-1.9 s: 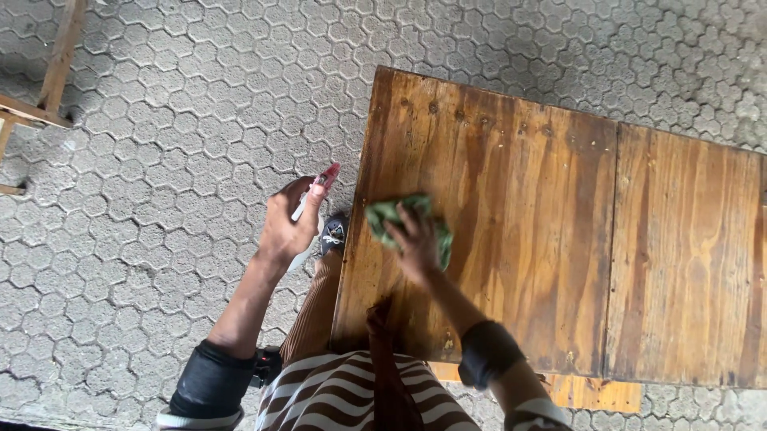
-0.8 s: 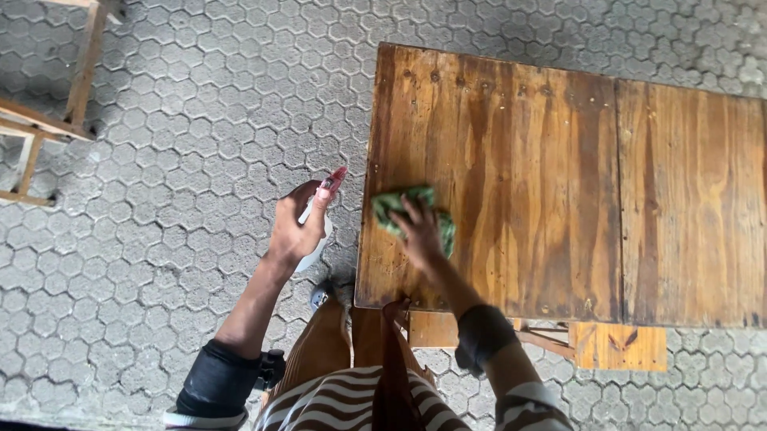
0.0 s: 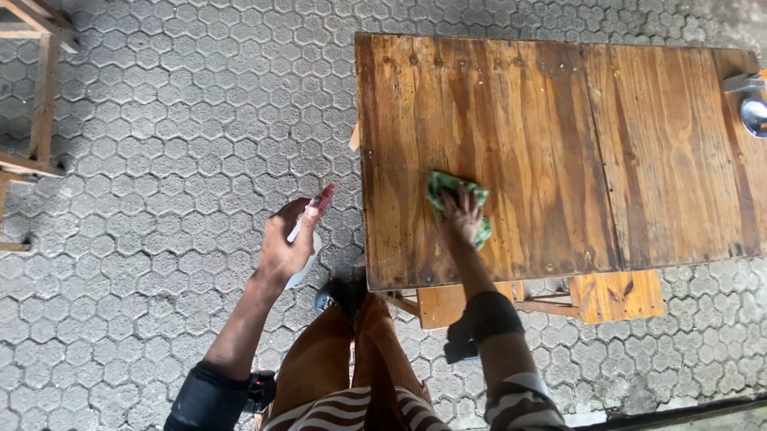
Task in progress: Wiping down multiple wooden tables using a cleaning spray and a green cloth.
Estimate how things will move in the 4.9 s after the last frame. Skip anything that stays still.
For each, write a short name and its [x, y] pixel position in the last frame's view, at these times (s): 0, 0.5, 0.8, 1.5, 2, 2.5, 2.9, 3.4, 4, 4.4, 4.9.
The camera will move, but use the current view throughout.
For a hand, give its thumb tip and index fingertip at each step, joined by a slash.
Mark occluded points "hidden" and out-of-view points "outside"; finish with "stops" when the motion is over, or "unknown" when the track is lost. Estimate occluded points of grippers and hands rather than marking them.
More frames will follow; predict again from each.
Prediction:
white spray bottle with pink nozzle: [304, 236] [318, 222] [337, 198] [369, 170] [368, 159] [372, 147] [366, 150] [355, 142] [350, 149] stops
green cloth: [458, 206] [401, 268] [492, 245] [438, 265] [577, 217] [438, 260] [532, 180] [413, 270] [417, 127] [414, 248] [404, 167]
left hand: [316, 206]/[319, 217] [328, 188]/[331, 198] [348, 165]/[345, 178] [371, 141]/[374, 156] [371, 136]/[366, 154] [378, 120]/[373, 133] [369, 121]/[368, 136] [358, 121]/[356, 133] [355, 133]/[352, 146] [350, 131]/[346, 145] [349, 136]/[344, 145]
right hand: [433, 207]/[443, 189] [389, 291]/[382, 265] [470, 253]/[483, 229] [428, 287]/[416, 274] [552, 216]/[568, 200] [431, 272]/[418, 258] [509, 187]/[518, 168] [405, 289]/[395, 272] [400, 146]/[398, 119] [398, 270]/[390, 253] [385, 188]/[389, 167]

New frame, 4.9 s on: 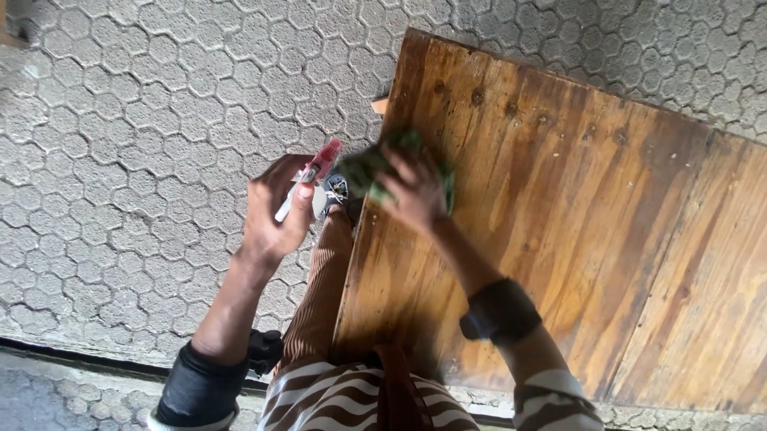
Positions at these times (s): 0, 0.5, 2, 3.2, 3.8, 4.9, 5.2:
white spray bottle with pink nozzle: [307, 187] [299, 183] [318, 190] [317, 184] [321, 178] [325, 186] [332, 195]
green cloth: [399, 171] [428, 110] [609, 167] [585, 128] [448, 123] [515, 178] [537, 160]
left hand: [303, 183]/[312, 159] [294, 173]/[305, 157] [309, 170]/[327, 167] [317, 180]/[324, 178] [320, 173]/[326, 166] [325, 194]/[318, 185] [335, 189]/[342, 180]
right hand: [370, 188]/[379, 169] [396, 133]/[407, 97] [592, 145]/[626, 135] [563, 112]/[593, 102] [417, 139]/[429, 108] [498, 177]/[500, 157] [515, 159]/[535, 135]

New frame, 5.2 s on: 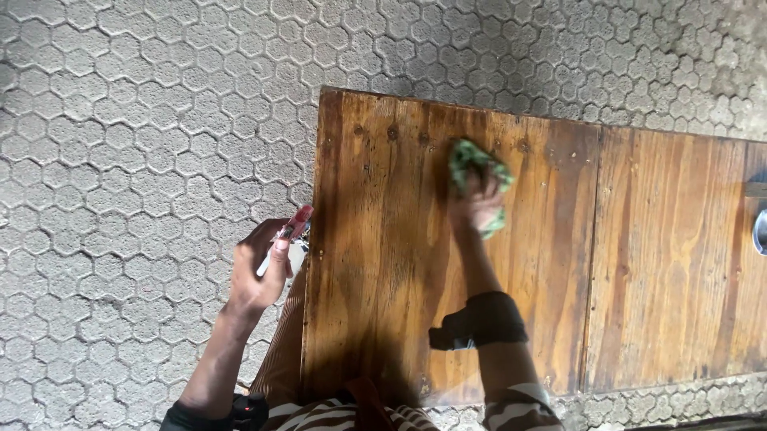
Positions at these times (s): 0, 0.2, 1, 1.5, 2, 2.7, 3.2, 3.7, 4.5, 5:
white spray bottle with pink nozzle: [284, 244] [290, 243] [294, 272] [283, 282] [281, 292] [281, 312] [292, 323] [293, 352] outside outside
green cloth: [478, 183] [385, 213] [457, 217] [403, 313] [414, 235] [459, 280] [346, 335] [492, 341] [424, 339] outside
left hand: [285, 238]/[294, 229] [287, 241]/[295, 228] [294, 262]/[305, 252] [280, 276]/[289, 256] [279, 288]/[290, 274] [278, 308]/[291, 282] [294, 319]/[302, 296] [295, 351]/[301, 321] outside/[284, 407] outside
right hand: [460, 185]/[472, 162] [360, 217]/[360, 199] [429, 218]/[445, 199] [383, 324]/[381, 314] [397, 234]/[394, 219] [432, 279]/[443, 261] [321, 366]/[320, 344] [465, 336]/[487, 322] [407, 348]/[409, 330] outside/[485, 417]

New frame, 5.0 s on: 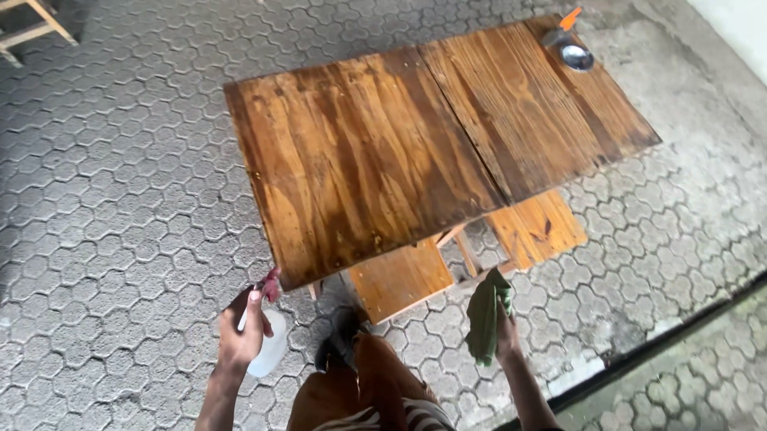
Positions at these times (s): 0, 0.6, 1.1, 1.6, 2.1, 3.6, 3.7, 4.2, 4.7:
white spray bottle with pink nozzle: [265, 327] [354, 300] [431, 274] [407, 249] [386, 236] [393, 216] [395, 209] [380, 204] [364, 186]
green cloth: [488, 314] [552, 272] [581, 227] [553, 198] [530, 179] [516, 149] [514, 149] [479, 172] [456, 179]
left hand: [255, 288]/[272, 291] [346, 270]/[353, 254] [420, 238]/[415, 229] [396, 206]/[388, 204] [379, 198]/[379, 209] [377, 203]/[392, 179] [379, 194]/[392, 172] [361, 193]/[374, 166] [352, 170]/[338, 170]
right hand: [499, 299]/[487, 296] [574, 258]/[553, 249] [604, 210]/[573, 203] [574, 178]/[541, 177] [544, 157]/[517, 163] [529, 133]/[504, 136] [526, 131]/[501, 137] [480, 164]/[473, 165] [459, 206]/[446, 188]

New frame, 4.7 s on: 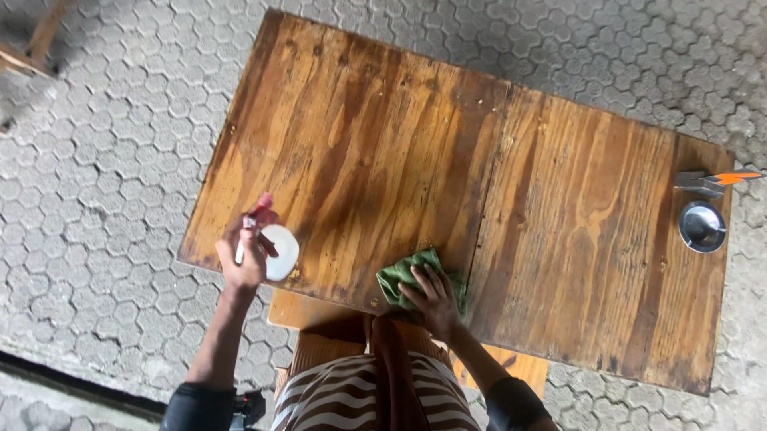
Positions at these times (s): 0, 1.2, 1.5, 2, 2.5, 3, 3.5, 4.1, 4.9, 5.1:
white spray bottle with pink nozzle: [268, 242] [255, 194] [252, 193] [247, 194] [248, 193] [248, 194] [245, 198] stops
green cloth: [421, 283] [422, 215] [403, 155] [368, 264] [377, 151] [373, 250] [369, 164] [393, 236] [336, 282] [382, 242]
left hand: [251, 223]/[268, 201] [245, 204]/[255, 184] [249, 199]/[254, 177] [242, 199]/[251, 181] [245, 199]/[252, 182] [246, 199]/[252, 184] [241, 203]/[250, 189] [242, 199]/[247, 185] stops
right hand: [402, 309]/[399, 284] [409, 219]/[406, 202] [387, 169]/[388, 147] [359, 284]/[348, 270] [363, 168]/[359, 148] [372, 274]/[357, 255] [354, 183]/[348, 164] [384, 251]/[378, 237] [330, 305]/[315, 293] [377, 262]/[368, 245]

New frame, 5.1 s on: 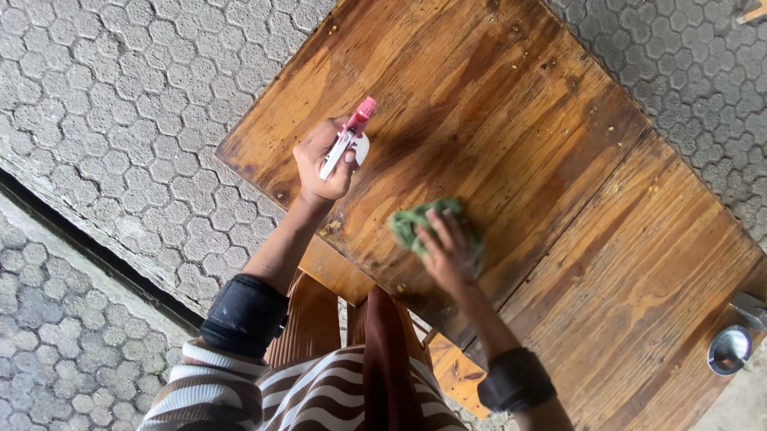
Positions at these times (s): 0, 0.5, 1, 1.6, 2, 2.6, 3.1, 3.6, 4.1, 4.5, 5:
white spray bottle with pink nozzle: [349, 142] [347, 145] [353, 156] [355, 156] [353, 161] [377, 146] [446, 109] [446, 111] [446, 100] stops
green cloth: [436, 232] [406, 206] [497, 243] [433, 274] [501, 262] [468, 260] [557, 208] [582, 147] [478, 247] [579, 123] [488, 182]
left hand: [356, 149]/[353, 123] [349, 153]/[352, 129] [343, 163]/[349, 125] [343, 162]/[349, 124] [338, 164]/[347, 127] [380, 138]/[370, 115] [448, 100]/[434, 86] [450, 107]/[432, 95] [449, 99]/[430, 85] [455, 99]/[435, 83] [458, 98]/[446, 85]
right hand: [420, 249]/[421, 229] [383, 217]/[385, 200] [476, 250]/[489, 233] [405, 293]/[411, 273] [479, 266]/[490, 251] [446, 272]/[448, 254] [534, 212]/[550, 195] [550, 153]/[572, 131] [452, 269]/[459, 240] [555, 127]/[569, 110] [467, 191]/[469, 176]

